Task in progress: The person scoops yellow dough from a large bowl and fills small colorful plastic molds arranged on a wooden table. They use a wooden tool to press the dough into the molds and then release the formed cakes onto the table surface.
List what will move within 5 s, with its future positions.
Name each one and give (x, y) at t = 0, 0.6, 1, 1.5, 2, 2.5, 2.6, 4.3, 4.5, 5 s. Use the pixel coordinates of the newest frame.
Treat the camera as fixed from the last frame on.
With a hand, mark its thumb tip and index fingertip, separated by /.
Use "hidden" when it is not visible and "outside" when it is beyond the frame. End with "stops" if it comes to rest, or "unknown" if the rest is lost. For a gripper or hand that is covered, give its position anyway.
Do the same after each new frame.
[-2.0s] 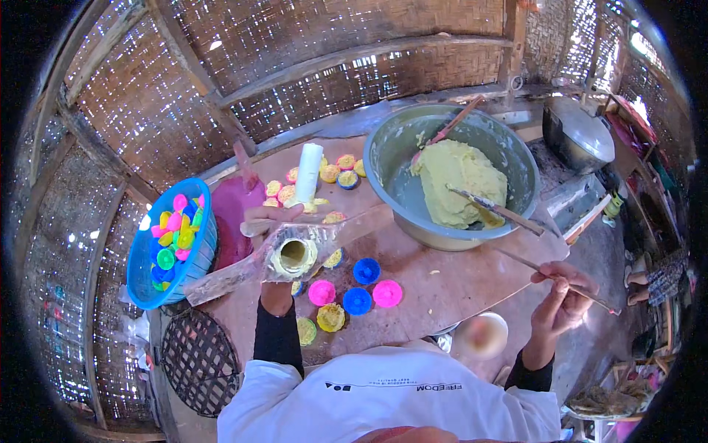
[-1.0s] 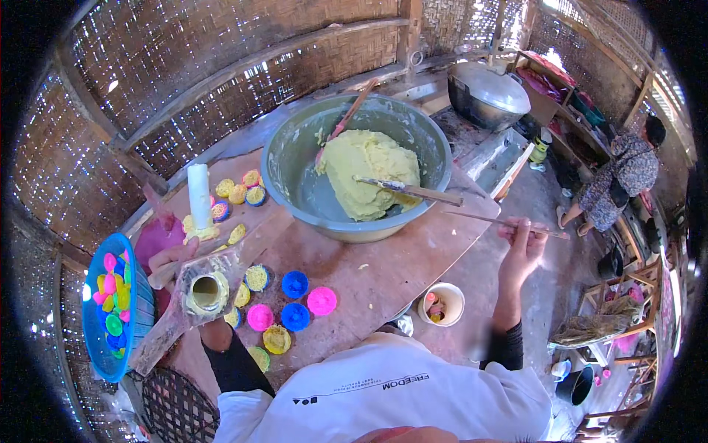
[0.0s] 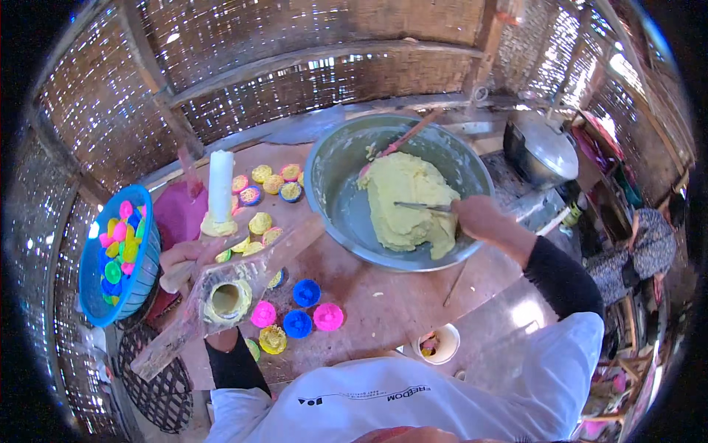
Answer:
wooden press handle with brass cylinder: (226, 299) (213, 336) (228, 326) (234, 296) (271, 238) (263, 230) (248, 217) (148, 284) (174, 252) (232, 322)
wooden press handle with white plunger: (219, 219) (178, 262) (194, 253) (204, 236) (228, 204) (248, 190) (235, 186) (264, 307) (285, 306) (294, 317)
metal knife with wooden handle: (440, 208) (404, 148) (397, 152) (394, 179) (413, 228) (320, 260) (327, 262) (449, 233) stops
left hand: (204, 255)/(201, 248) (194, 293)/(174, 296) (201, 283)/(181, 286) (219, 261)/(201, 254) (261, 220)/(246, 215) (286, 220)/(265, 196) (267, 216)/(249, 191) (159, 284)/(160, 259) (190, 258)/(200, 239) (268, 345)/(250, 319)
right hand: (463, 217)/(462, 212) (421, 144)/(408, 143) (410, 153)/(405, 151) (411, 179)/(407, 177) (445, 236)/(433, 226) (365, 293)/(334, 261) (385, 298)/(359, 269) (315, 265)/(281, 267) (321, 271)/(263, 293) (292, 346)/(294, 266)

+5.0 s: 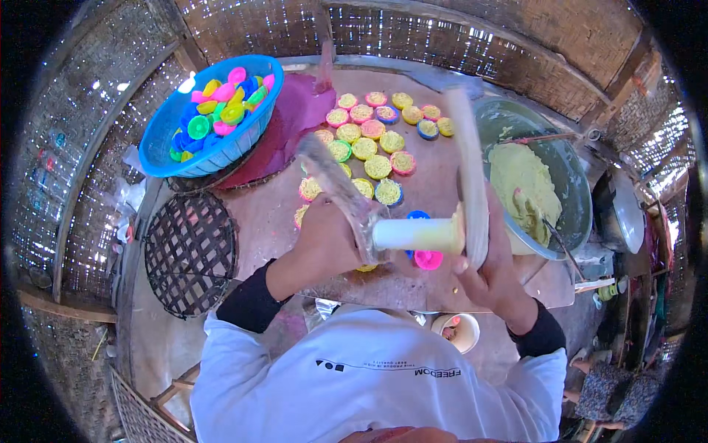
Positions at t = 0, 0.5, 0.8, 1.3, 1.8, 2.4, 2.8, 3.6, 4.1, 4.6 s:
wooden press handle with brass cylinder: (356, 216) (372, 229) (317, 182) (251, 221) (258, 218) (260, 217) (255, 218) (259, 214) (274, 219) (378, 219)
wooden press handle with white plunger: (462, 230) (418, 225) (335, 140) (245, 181) (253, 179) (254, 178) (249, 180) (254, 177) (272, 181) (423, 202)
left hand: (386, 255)/(379, 220) (403, 257)/(395, 224) (354, 197)/(339, 159) (281, 219)/(261, 196) (287, 220)/(268, 198) (288, 219)/(267, 196) (283, 222)/(265, 200) (289, 217)/(271, 194) (305, 225)/(288, 199) (344, 219)/(365, 165)
right hand: (451, 257)/(479, 184) (432, 262)/(425, 227) (438, 222)/(423, 225) (388, 245)/(391, 241) (384, 246)/(385, 238) (372, 245)/(358, 240) (374, 241)/(367, 237) (392, 256)/(385, 243) (386, 251)/(380, 241) (447, 236)/(423, 238)

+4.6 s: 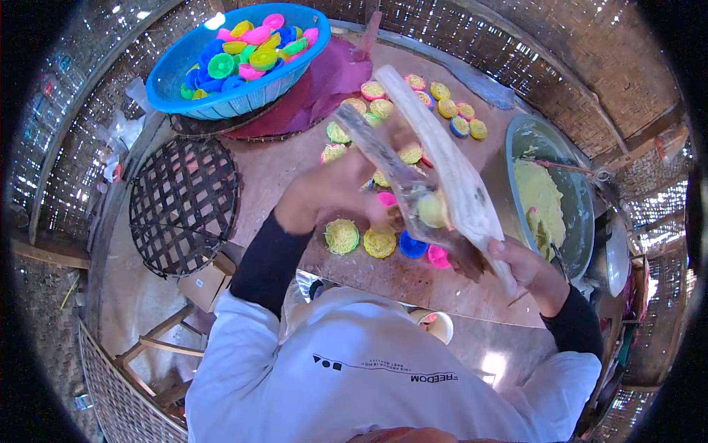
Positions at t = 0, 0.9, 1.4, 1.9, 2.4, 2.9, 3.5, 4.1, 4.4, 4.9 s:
wooden press handle with brass cylinder: (414, 208) (378, 222) (384, 230) (392, 230) (415, 222) (431, 212) (423, 227) (425, 231) (416, 226) (435, 230)
wooden press handle with white plunger: (465, 202) (407, 213) (411, 218) (423, 221) (446, 218) (461, 208) (449, 222) (451, 225) (439, 220) (462, 228)
left hand: (397, 203)/(425, 150) (307, 130)/(316, 149) (309, 140)/(318, 160) (324, 127)/(353, 129) (381, 226)/(387, 218) (385, 155)/(405, 142) (373, 128)/(373, 153) (377, 138)/(375, 161) (368, 131)/(364, 157) (415, 209)/(419, 202)
right hand: (486, 242)/(451, 237) (433, 221)/(432, 254) (431, 230)/(439, 256) (446, 238)/(444, 258) (460, 242)/(450, 255) (477, 231)/(455, 238) (464, 231)/(464, 267) (468, 234)/(479, 267) (453, 236)/(464, 260) (477, 240)/(475, 273)

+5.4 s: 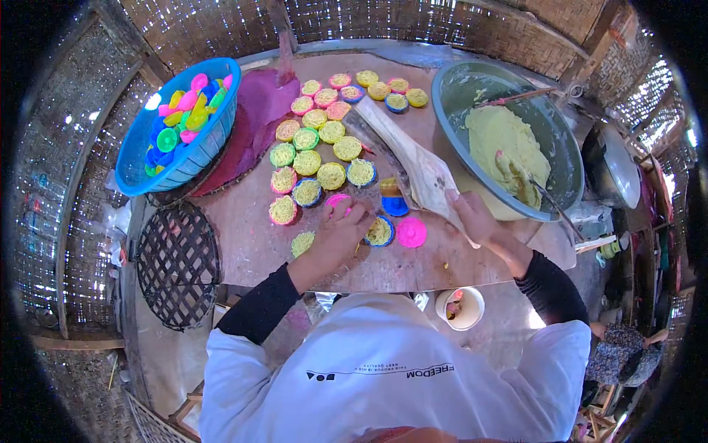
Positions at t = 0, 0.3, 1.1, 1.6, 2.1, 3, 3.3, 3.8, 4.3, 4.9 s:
wooden press handle with brass cylinder: (403, 186) (395, 182) (362, 219) (354, 223) (371, 216) (262, 162) (278, 164) (283, 157) (289, 124) (363, 85)
wooden press handle with white plunger: (431, 181) (424, 174) (423, 178) (586, 209) (570, 177) (370, 144) (384, 157) (394, 145) (343, 66) (405, 69)
metal knife with wooden handle: (542, 192) (542, 192) (542, 192) (542, 192) (542, 192) (542, 192) (542, 192) (542, 192) (550, 179) (468, 140)
left hand: (366, 235)/(371, 220) (363, 225)/(353, 197) (355, 182)/(358, 171) (384, 227)/(391, 206) (406, 214)/(412, 186) (290, 160)/(284, 132) (310, 176)/(305, 146) (313, 150)/(306, 132) (293, 89)/(281, 78) (410, 92)/(381, 67)
right hand: (446, 193)/(449, 221) (440, 189)/(437, 213) (395, 109)/(417, 72) (674, 217)/(677, 207) (639, 187)/(645, 192) (445, 205)/(435, 201) (466, 177)/(449, 144) (517, 169)/(516, 140) (561, 190)/(561, 189) (498, 179)/(494, 146)

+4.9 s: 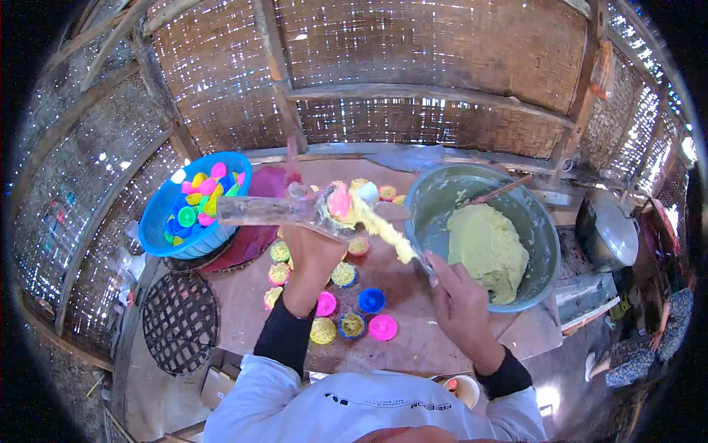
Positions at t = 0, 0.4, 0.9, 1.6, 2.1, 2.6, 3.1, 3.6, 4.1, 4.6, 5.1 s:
wooden press handle with brass cylinder: (330, 210) (345, 229) (313, 216) (291, 193) (287, 228) (323, 278) (352, 287) (347, 303) (342, 310) (349, 308) (376, 297)
wooden press handle with white plunger: (363, 196) (342, 201) (323, 179) (327, 170) (355, 296) (409, 288) (386, 279) (376, 295) (363, 303) (375, 304) (407, 296)
metal knife with wooden handle: (414, 253) (387, 246) (390, 253) (443, 274) (515, 280) stops
left hand: (365, 216)/(345, 194) (350, 231)/(341, 210) (336, 211)/(312, 199) (304, 195)/(290, 180) (297, 249)/(319, 211) (348, 307)/(341, 279) (367, 317)/(370, 279) (285, 225)/(296, 233) (292, 244)/(293, 259) (301, 237)/(317, 242) (359, 308)/(365, 305)
right hand: (444, 283)/(436, 256) (404, 263)/(397, 235) (407, 281)/(405, 265) (461, 300)/(460, 287) (397, 273)/(331, 291) (399, 301)/(420, 251) (390, 314)/(392, 289) (409, 309)/(400, 332) (386, 317)/(407, 350) (396, 323)/(405, 340) (417, 320)/(418, 335)

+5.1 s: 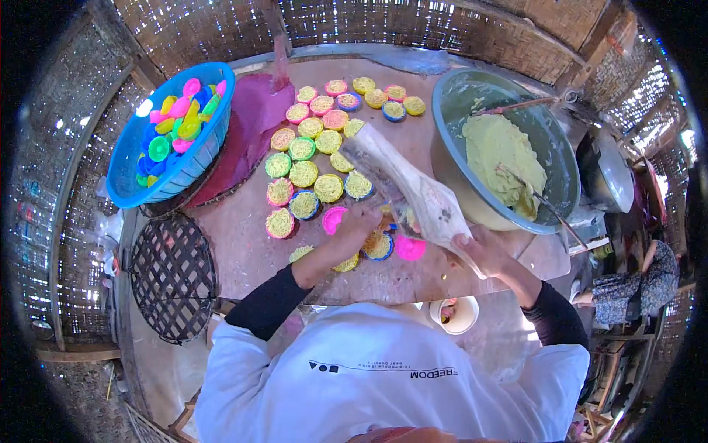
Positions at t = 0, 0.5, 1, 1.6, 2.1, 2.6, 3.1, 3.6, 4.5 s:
wooden press handle with brass cylinder: (403, 210) (398, 197) (337, 203) (330, 215) (325, 209) (330, 207) (346, 204) (360, 174) (201, 233)
wooden press handle with white plunger: (438, 208) (433, 192) (363, 182) (344, 192) (340, 190) (347, 194) (372, 191) (387, 165) (192, 209)
left hand: (380, 224)/(383, 220) (347, 218)/(341, 184) (244, 134)/(259, 147) (246, 153)/(256, 169) (240, 151)/(250, 167) (241, 153)/(253, 168) (336, 194)/(340, 188) (332, 212)/(336, 205) (229, 220)/(220, 209)
right hand: (456, 237)/(448, 252) (452, 221)/(440, 234) (390, 185)/(394, 211) (372, 190)/(401, 227) (368, 190)/(407, 218) (374, 195)/(409, 213) (394, 198)/(406, 216) (410, 176)/(412, 196) (365, 213)/(360, 202)

